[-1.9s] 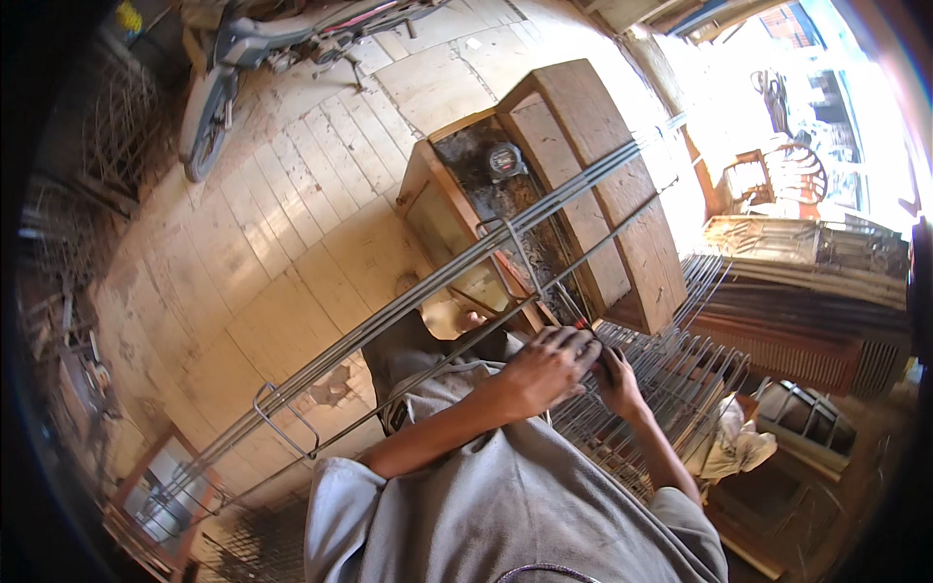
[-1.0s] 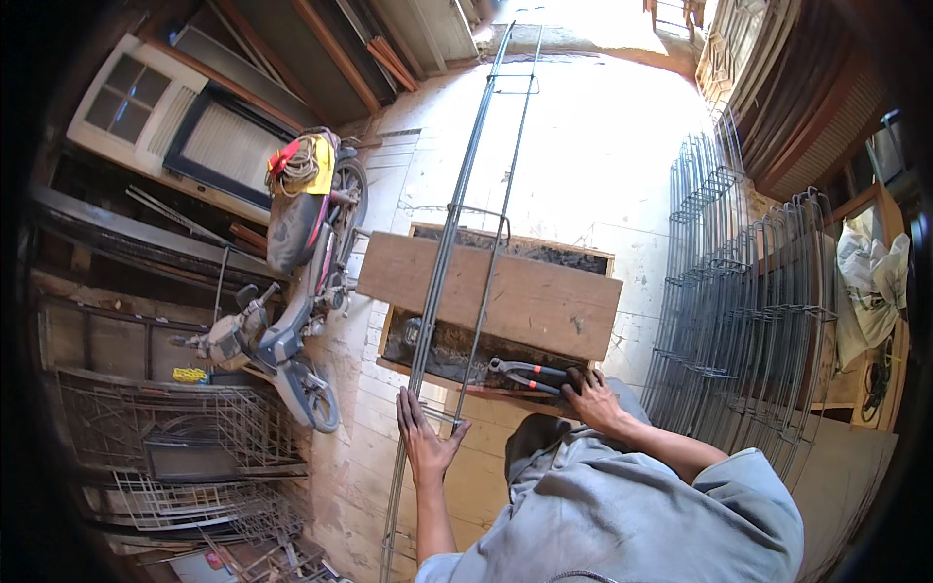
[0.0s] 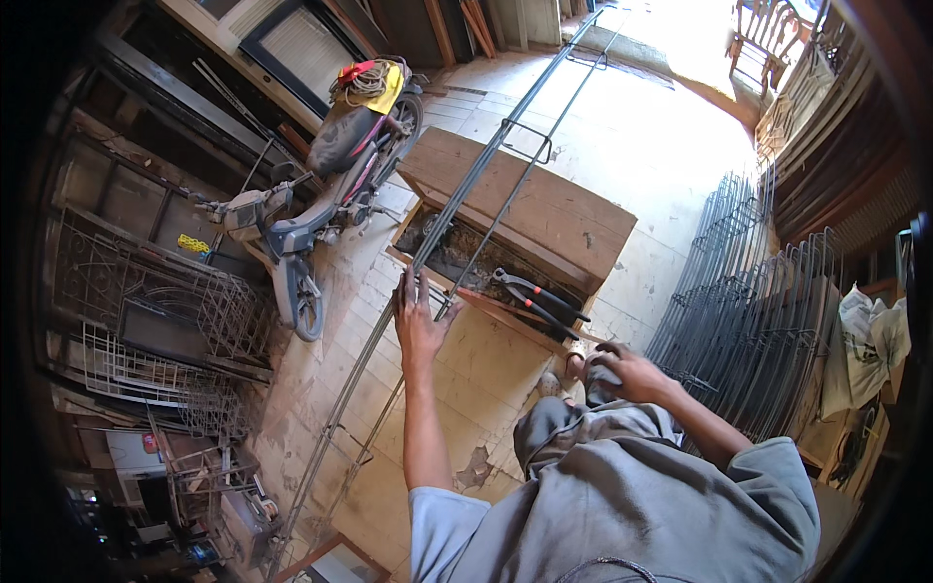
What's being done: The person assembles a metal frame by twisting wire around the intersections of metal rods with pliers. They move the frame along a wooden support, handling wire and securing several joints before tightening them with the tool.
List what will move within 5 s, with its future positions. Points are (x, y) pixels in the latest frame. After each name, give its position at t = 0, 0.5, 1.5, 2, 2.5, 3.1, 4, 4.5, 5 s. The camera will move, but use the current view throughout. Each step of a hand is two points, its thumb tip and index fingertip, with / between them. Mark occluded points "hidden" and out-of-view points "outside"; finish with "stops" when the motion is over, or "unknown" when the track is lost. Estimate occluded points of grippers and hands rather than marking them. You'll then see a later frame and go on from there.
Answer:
long steel rebar frame: (437, 270) (438, 262) (433, 288) (433, 285) (440, 287) (442, 276) (450, 293) stops
thin wooden measuring stick: (525, 316) (523, 312) (599, 326) (525, 327) (572, 340) (548, 184) (504, 197) stops
left hand: (458, 306)/(426, 272) (456, 315)/(440, 296) (456, 310)/(468, 313) (417, 265)/(400, 264) (407, 268)/(407, 273) (415, 264)/(403, 255) (495, 257)/(484, 251) (485, 267)/(476, 262) (491, 267)/(482, 258)
right hand: (601, 384)/(595, 363) (596, 350)/(602, 333) (633, 339)/(628, 338) (626, 326)/(624, 326) (645, 311)/(663, 324) (677, 188)/(668, 188) (548, 151)/(539, 151) (574, 163)/(562, 150) (590, 146)/(583, 139)

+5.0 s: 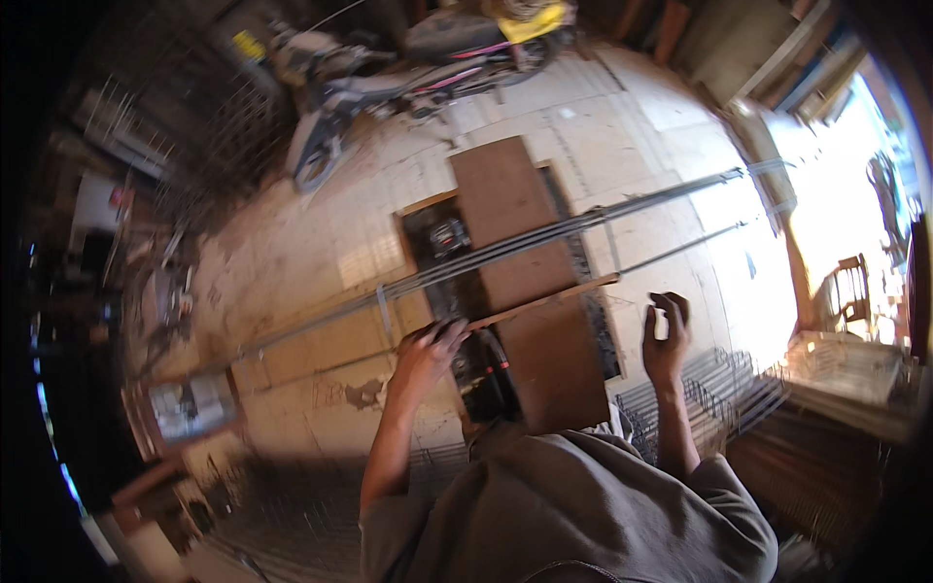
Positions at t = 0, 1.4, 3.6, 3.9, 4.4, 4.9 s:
thin wooden measuring stick: (528, 306) (534, 302) (704, 243) (707, 270) (525, 305) (514, 313)
left hand: (466, 337)/(465, 321) (465, 327)/(462, 315) (669, 262)/(665, 255) (659, 282)/(667, 260) (474, 334)/(474, 315) (479, 333)/(480, 316)
right hand: (656, 310)/(657, 298) (630, 291)/(625, 268) (728, 304)/(729, 292) (713, 291)/(712, 276) (663, 334)/(663, 316) (556, 448)/(556, 444)

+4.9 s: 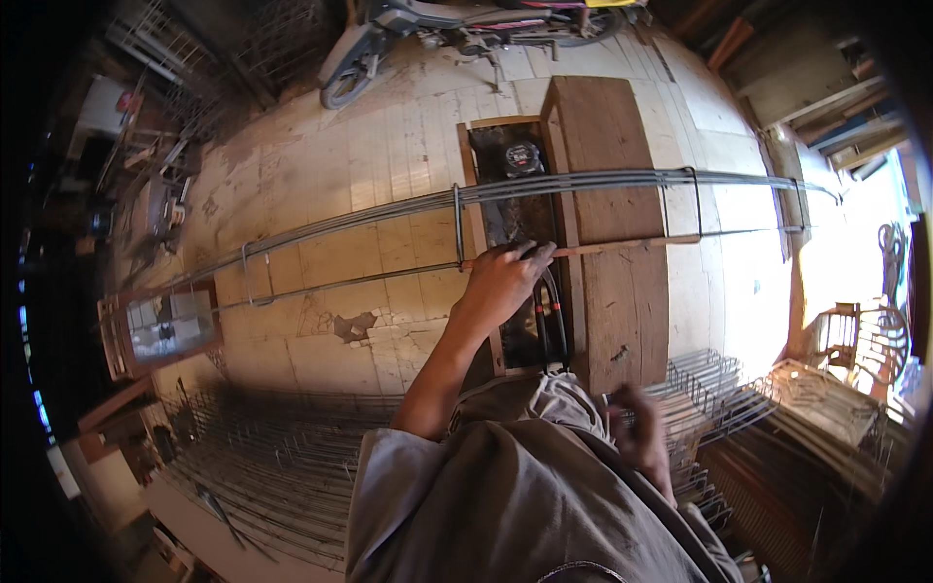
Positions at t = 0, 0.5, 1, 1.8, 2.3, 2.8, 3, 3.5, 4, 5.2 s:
long steel rebar frame: (488, 214) (488, 214) (488, 214) (488, 214) (488, 214) (488, 214) (488, 214) (488, 214) (492, 206) (532, 198)
pliers with black and orange handles: (548, 309) (548, 301) (551, 294) (516, 355) (457, 308) (463, 304) (466, 299) (498, 318) (500, 317) (541, 313)
thin wooden measuring stick: (590, 249) (597, 243) (607, 236) (593, 251) (590, 241) (594, 242) (596, 242) (443, 181) (489, 294) (499, 284)
left hand: (549, 264)/(552, 246) (546, 256)/(546, 241) (540, 252)/(537, 239) (554, 266)/(570, 242) (557, 259)/(561, 249) (558, 257)/(561, 253) (556, 259)/(562, 251) (418, 281)/(408, 262) (439, 266)/(450, 240) (436, 290)/(443, 245)
right hand: (610, 402)/(610, 398) (522, 345)/(525, 319) (540, 330)/(541, 295) (517, 381)/(517, 333) (479, 375)/(484, 324) (483, 368)/(493, 317) (486, 370)/(493, 318) (511, 352)/(520, 308) (506, 341)/(505, 314) (792, 295)/(775, 287)

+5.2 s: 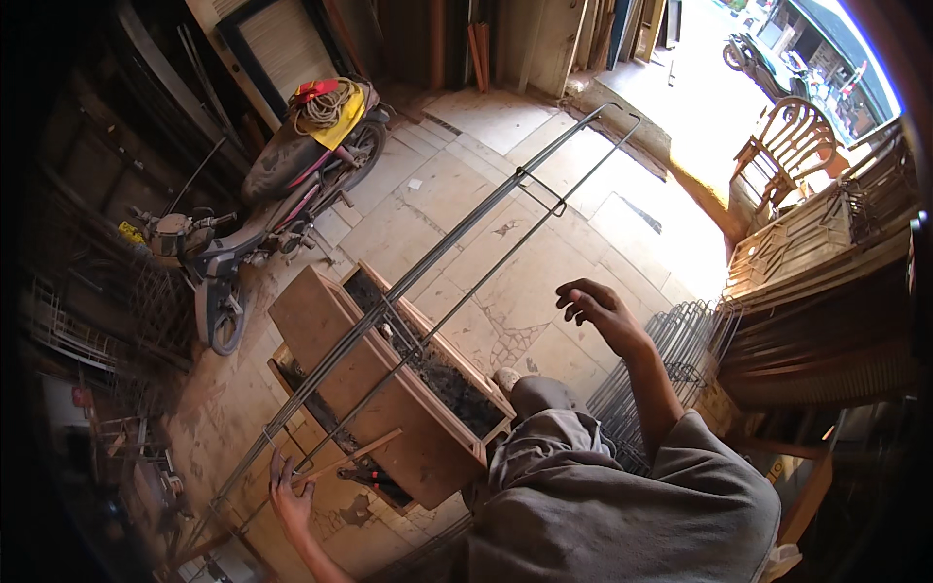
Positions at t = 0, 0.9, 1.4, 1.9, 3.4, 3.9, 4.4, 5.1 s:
long steel rebar frame: (332, 386) (360, 370) (356, 382) (360, 378) (354, 385) (354, 365) (383, 349) (369, 370)
thin wooden measuring stick: (347, 459) (316, 559) (367, 544) (379, 540) (422, 432) (430, 417) stops
left hand: (310, 486)/(291, 459) (379, 569)/(378, 564) (387, 546)/(378, 542) (398, 545)/(387, 541) (423, 494)/(411, 488) (413, 477)/(384, 466) (526, 159)/(508, 157) (535, 159)/(527, 184)
right hand: (573, 291)/(559, 294) (635, 126)/(628, 121) (635, 127)/(628, 122) (639, 122)/(633, 117) (644, 129)/(635, 122) (658, 143)/(648, 145) (610, 144)/(610, 145) (616, 136)/(617, 139)

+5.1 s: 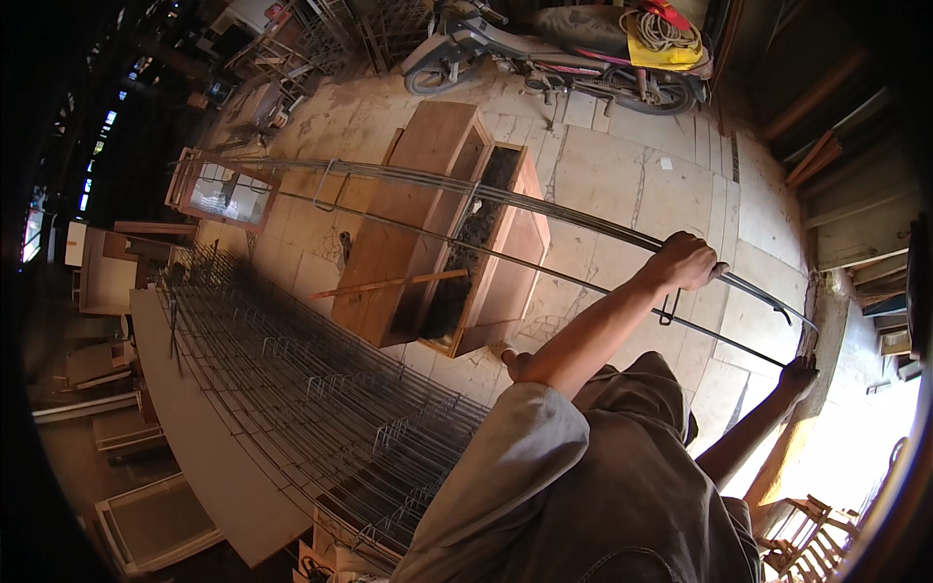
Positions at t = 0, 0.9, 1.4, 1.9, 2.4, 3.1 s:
long steel rebar frame: (445, 204) (473, 205) (472, 202) (490, 204) stops
left hand: (725, 268)/(697, 272) (513, 171)/(498, 178) (509, 163)/(486, 179) (511, 157)/(492, 178) (496, 163)/(471, 172) (495, 166)/(467, 173)
right hand: (798, 360)/(796, 362) (802, 366)/(807, 370) (799, 367)/(804, 365) (803, 377)/(807, 362) (813, 379)/(809, 357) (796, 368)/(807, 353)

